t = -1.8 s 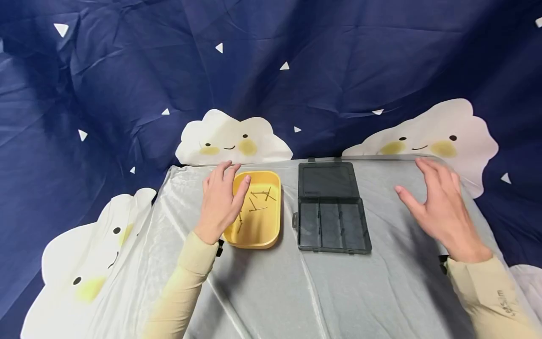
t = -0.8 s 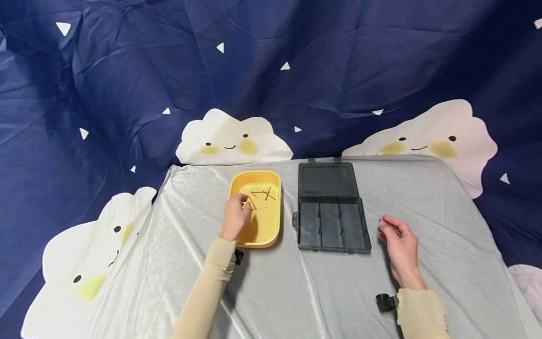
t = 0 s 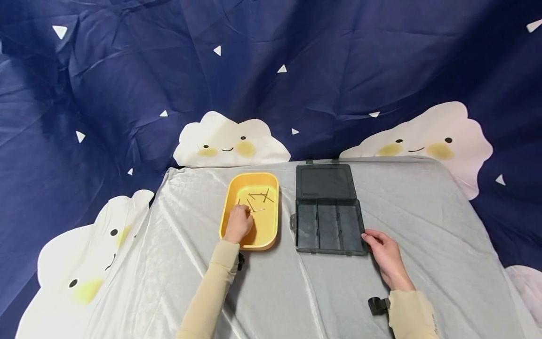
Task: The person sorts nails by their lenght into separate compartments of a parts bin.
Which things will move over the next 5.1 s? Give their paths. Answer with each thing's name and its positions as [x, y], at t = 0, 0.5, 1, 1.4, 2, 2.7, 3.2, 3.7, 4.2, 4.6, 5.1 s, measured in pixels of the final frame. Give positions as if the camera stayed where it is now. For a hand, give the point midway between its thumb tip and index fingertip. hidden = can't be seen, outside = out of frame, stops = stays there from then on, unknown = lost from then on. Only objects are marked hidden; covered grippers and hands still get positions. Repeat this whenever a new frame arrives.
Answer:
long thin metal nail: [257, 211] [259, 211] [261, 215] [261, 217] [262, 219] [263, 224] [265, 221] [269, 213] [273, 207] [280, 205] [290, 202]
left hand: [256, 212] [259, 215] [263, 219] [264, 223] [266, 226] [269, 229] [271, 227] [275, 222] [280, 216] [287, 211] [296, 206]

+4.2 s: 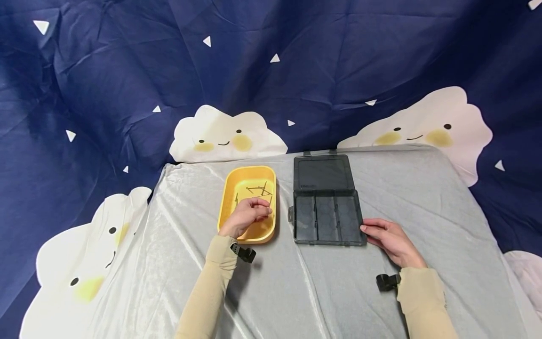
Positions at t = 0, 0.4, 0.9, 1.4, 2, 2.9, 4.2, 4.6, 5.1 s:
long thin metal nail: [270, 202] [277, 199] [287, 196] [297, 192] [303, 197] [304, 203] stops
left hand: [277, 210] [284, 204] [293, 200] [300, 200] [304, 202] [306, 199] [270, 178] [266, 189] [266, 195]

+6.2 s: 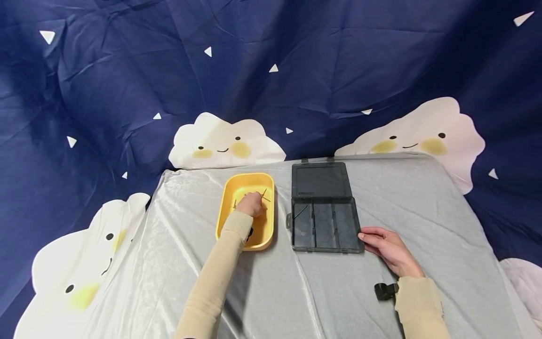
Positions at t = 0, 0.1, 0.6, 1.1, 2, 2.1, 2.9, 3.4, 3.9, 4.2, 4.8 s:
long thin metal nail: hidden hidden hidden hidden [262, 201] [263, 199] [273, 192] [280, 190] [289, 193] [295, 195] [300, 203]
left hand: [266, 208] [267, 208] [267, 210] [268, 214] [267, 205] [267, 204] [277, 196] [285, 197] [294, 199] [299, 201] [304, 207]

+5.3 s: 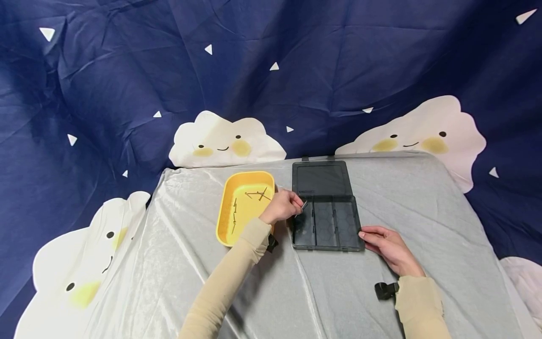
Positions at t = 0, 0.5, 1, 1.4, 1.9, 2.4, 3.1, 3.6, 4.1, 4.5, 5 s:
long thin metal nail: [303, 205] [305, 210] [306, 217] stops
left hand: [307, 209] [308, 212] [309, 214] [308, 214] [308, 210] [293, 193] [268, 186] [269, 191] [269, 197] stops

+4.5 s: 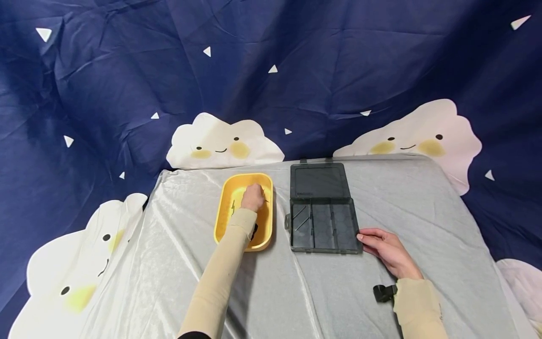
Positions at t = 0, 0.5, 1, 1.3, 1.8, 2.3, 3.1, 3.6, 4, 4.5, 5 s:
long thin metal nail: [263, 194] [264, 196] [264, 199] [264, 200] [264, 199] [265, 197] [265, 196] [271, 192] [274, 188] [280, 187] [286, 189]
left hand: [266, 199] [268, 200] [269, 206] [269, 206] [268, 204] [270, 201] [269, 200] [275, 197] [279, 195] [286, 194] [292, 196]

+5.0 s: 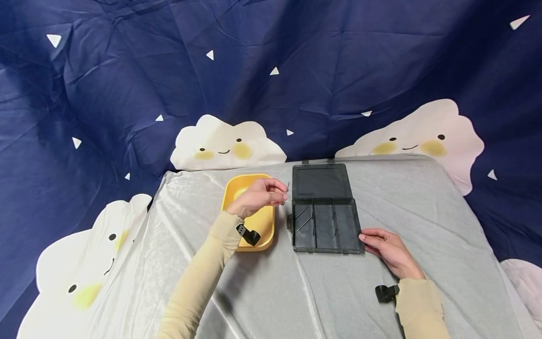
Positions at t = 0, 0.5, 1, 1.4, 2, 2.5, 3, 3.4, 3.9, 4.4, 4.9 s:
long thin metal nail: [287, 188] [293, 194] [299, 203] [301, 209] [305, 215] [306, 221] [307, 225] [306, 227] [306, 229] stops
left hand: [293, 196] [297, 203] [303, 211] [305, 215] [307, 221] [306, 225] stops

